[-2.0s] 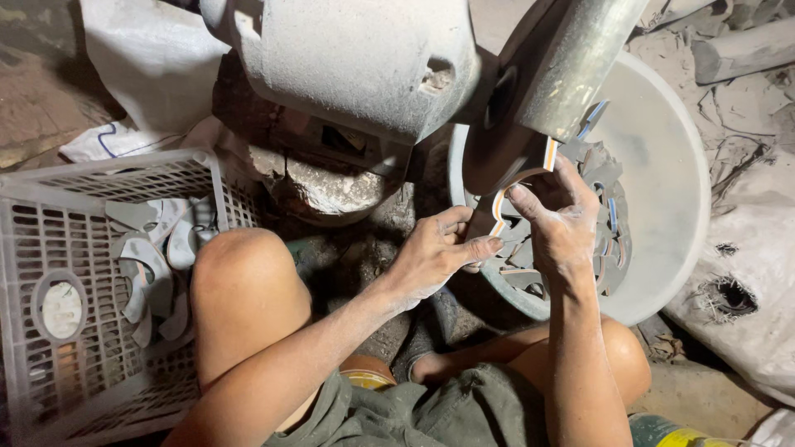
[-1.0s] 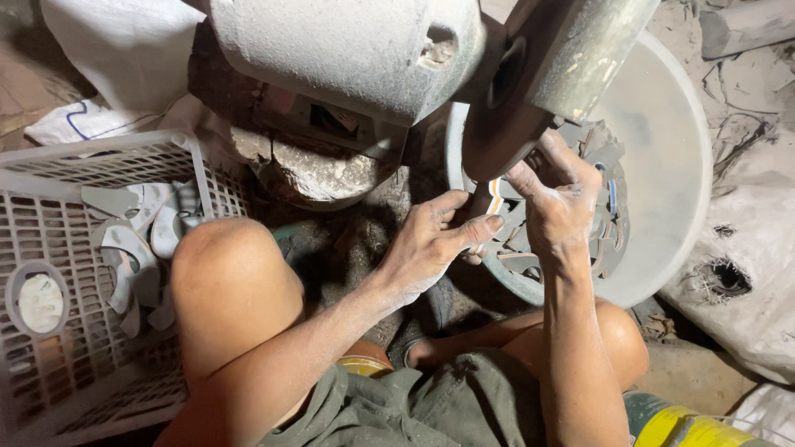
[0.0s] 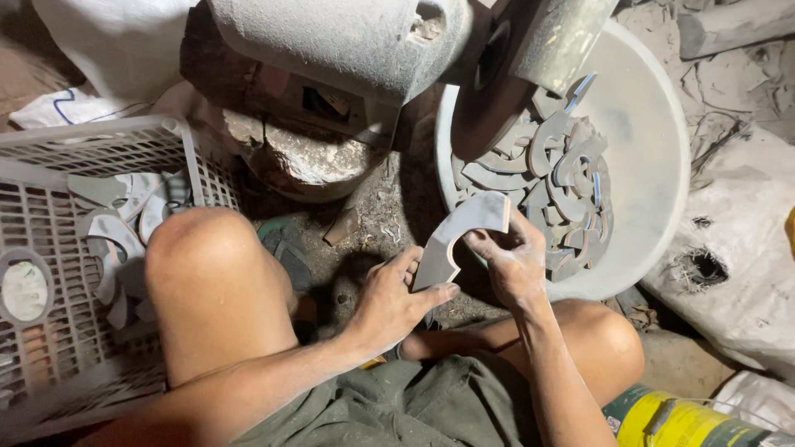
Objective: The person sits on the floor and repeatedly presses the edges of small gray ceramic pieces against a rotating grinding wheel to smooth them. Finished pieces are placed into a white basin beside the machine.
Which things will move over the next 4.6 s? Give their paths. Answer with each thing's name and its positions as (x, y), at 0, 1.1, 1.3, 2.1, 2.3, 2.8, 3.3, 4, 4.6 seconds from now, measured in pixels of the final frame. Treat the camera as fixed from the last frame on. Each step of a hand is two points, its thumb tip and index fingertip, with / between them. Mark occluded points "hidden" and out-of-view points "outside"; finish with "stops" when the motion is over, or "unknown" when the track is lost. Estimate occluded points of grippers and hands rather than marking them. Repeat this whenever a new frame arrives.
curved gray piece with striped edge: (457, 226) (260, 142) (108, 120) (106, 191) stops
curved gray piece with striped edge: hidden hidden hidden (471, 214) (444, 216) (488, 180) (468, 179) stops
left hand: (451, 293)/(437, 271) (384, 233)/(403, 194) (175, 182)/(204, 111) (452, 234)/(439, 236) (466, 239)/(463, 234) (489, 236)/(475, 208) (478, 201)/(471, 199) (478, 183)/(473, 196) (475, 190)/(470, 197)
right hand: (471, 240)/(477, 208) (533, 187)/(537, 169) (515, 192)/(516, 182) (495, 199)/(508, 196) (449, 272)/(468, 247) (499, 186)/(504, 144) (492, 154)/(488, 121) (490, 146)/(487, 133) (482, 148)/(481, 128)

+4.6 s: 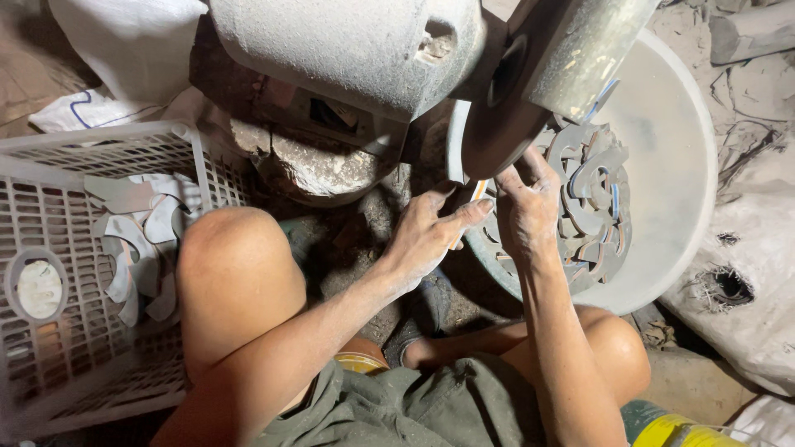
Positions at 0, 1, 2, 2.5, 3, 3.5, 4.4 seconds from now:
curved gray piece with striped edge: (476, 191) (486, 240) (479, 187) (469, 215) (480, 227) (470, 206) (494, 235)
left hand: (487, 207)/(483, 211) (483, 296)/(455, 259) (492, 200)/(482, 212) (459, 274)/(428, 233) (471, 278)/(457, 258) (463, 246)/(436, 208) (454, 245)/(470, 253)
right hand: (497, 163)/(495, 141) (512, 247)/(512, 193) (508, 159)/(507, 144) (478, 223)/(485, 182) (500, 230)/(503, 180) (485, 198)/(490, 163) (524, 227)/(532, 193)

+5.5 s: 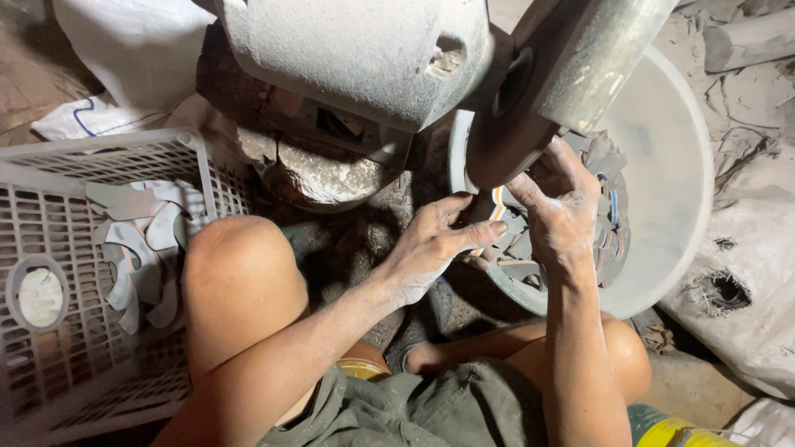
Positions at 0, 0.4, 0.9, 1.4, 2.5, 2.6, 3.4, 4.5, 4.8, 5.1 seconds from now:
curved gray piece with striped edge: (493, 196) (495, 195) (480, 202) (453, 243) (462, 203) (462, 205) (474, 207) (470, 222) (478, 226) (480, 211)
left hand: (497, 231)/(497, 217) (497, 223)/(499, 218) (483, 243)/(478, 219) (455, 312)/(451, 292) (477, 244)/(450, 225) (473, 250)/(441, 225) (481, 252)/(457, 221) (447, 284)/(431, 247) (443, 281)/(436, 233) (439, 286)/(426, 240)
right hand: (504, 177)/(521, 132) (503, 171)/(516, 128) (489, 193)/(496, 155) (465, 261)/(465, 241) (489, 176)/(493, 150) (489, 185)/(495, 153) (513, 180)/(515, 149) (520, 248)/(522, 208) (508, 240)/(505, 219) (496, 237)/(495, 230)

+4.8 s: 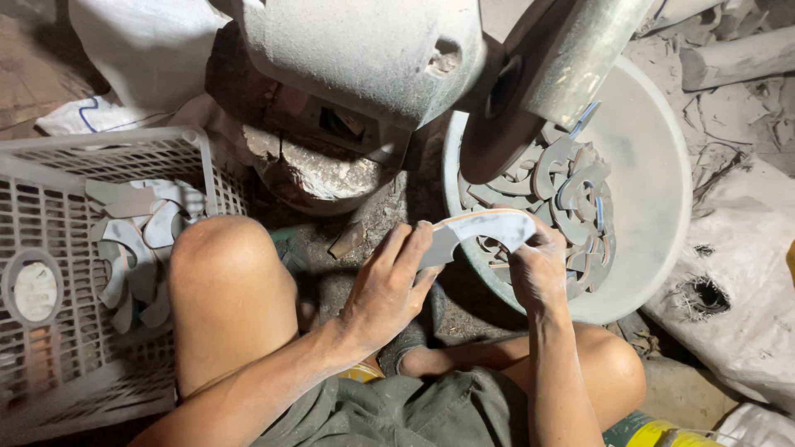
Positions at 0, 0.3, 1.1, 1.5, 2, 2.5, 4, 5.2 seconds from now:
curved gray piece with striped edge: (472, 226) (473, 211) (137, 216) stops
curved gray piece with striped edge: hidden hidden hidden hidden (479, 229) (466, 225) (470, 186) (481, 228)
left hand: (439, 270)/(432, 223) (435, 271)/(423, 228) (353, 192)/(372, 186) (406, 221)/(412, 227) (459, 258)/(450, 249) (463, 278)/(452, 232) (478, 197)/(476, 190) (468, 274)/(450, 252)
right hand: (500, 235)/(498, 216) (489, 234)/(488, 228) (481, 182)/(485, 166) (475, 169)/(476, 149) (494, 247)/(504, 226) (500, 244)/(494, 207) (492, 154)/(494, 125) (501, 231)/(501, 182)

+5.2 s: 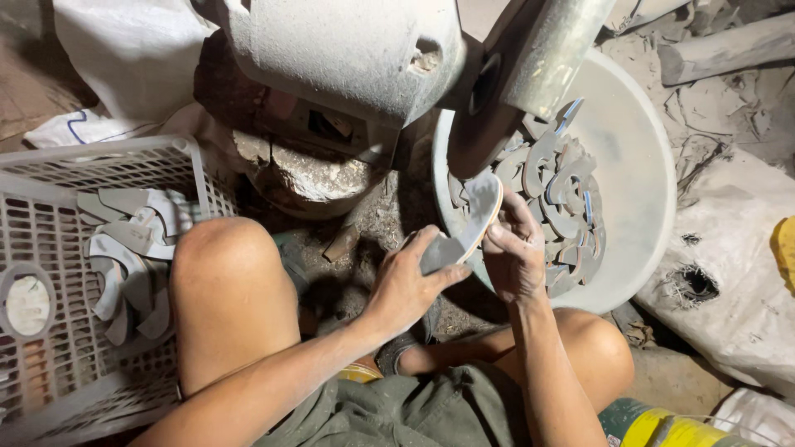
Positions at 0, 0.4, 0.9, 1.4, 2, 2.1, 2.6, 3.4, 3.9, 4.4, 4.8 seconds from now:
curved gray piece with striped edge: (475, 226) (459, 195) (446, 247) (479, 229) (483, 174) (482, 172) (475, 182) (471, 181) (452, 202) (471, 198) (469, 188)
left hand: (464, 272)/(446, 252) (461, 214)/(444, 201) (437, 292)/(427, 257) (442, 227)/(457, 240) (483, 227)/(477, 207) (484, 225)/(478, 205) (479, 216)/(479, 206) (476, 213)/(475, 205) (450, 255)/(441, 232) (472, 260)/(463, 246) (475, 219)/(463, 215)
right hand: (494, 228)/(491, 180) (474, 171)/(478, 147) (457, 254)/(464, 212) (506, 219)/(508, 190) (492, 172)/(496, 146) (491, 167)/(495, 149) (483, 160)/(495, 122) (481, 161)/(490, 125) (455, 204)/(458, 190) (479, 200)/(481, 171) (479, 161)/(479, 144)

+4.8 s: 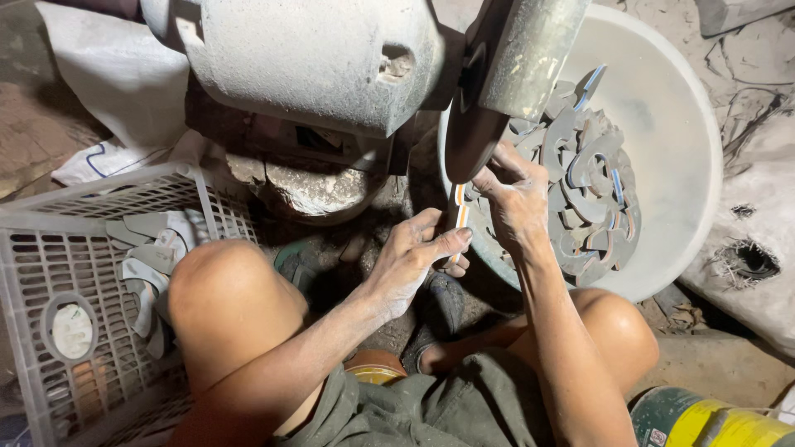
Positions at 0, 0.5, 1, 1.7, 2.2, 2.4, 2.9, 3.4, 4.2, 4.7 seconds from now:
curved gray piece with striped edge: (458, 199) (452, 235) (469, 209) (452, 202) (448, 216) (445, 247) (464, 210) (458, 197) (441, 247) (348, 216)
left hand: (464, 234)/(457, 226) (457, 300)/(445, 272) (468, 277)/(459, 249) (455, 250)/(456, 233) (447, 277)/(430, 242) (441, 317)/(435, 281) (462, 281)/(454, 251) (459, 236)/(458, 210) (437, 313)/(423, 263) (406, 288)/(415, 232)
right hand: (467, 168)/(468, 149) (463, 233)/(466, 210) (492, 210)/(493, 177) (459, 182)/(465, 154) (454, 211)/(460, 179) (456, 253)/(461, 216) (479, 218)/(486, 187) (470, 167)/(485, 125) (450, 250)/(462, 213) (504, 229)/(506, 206)

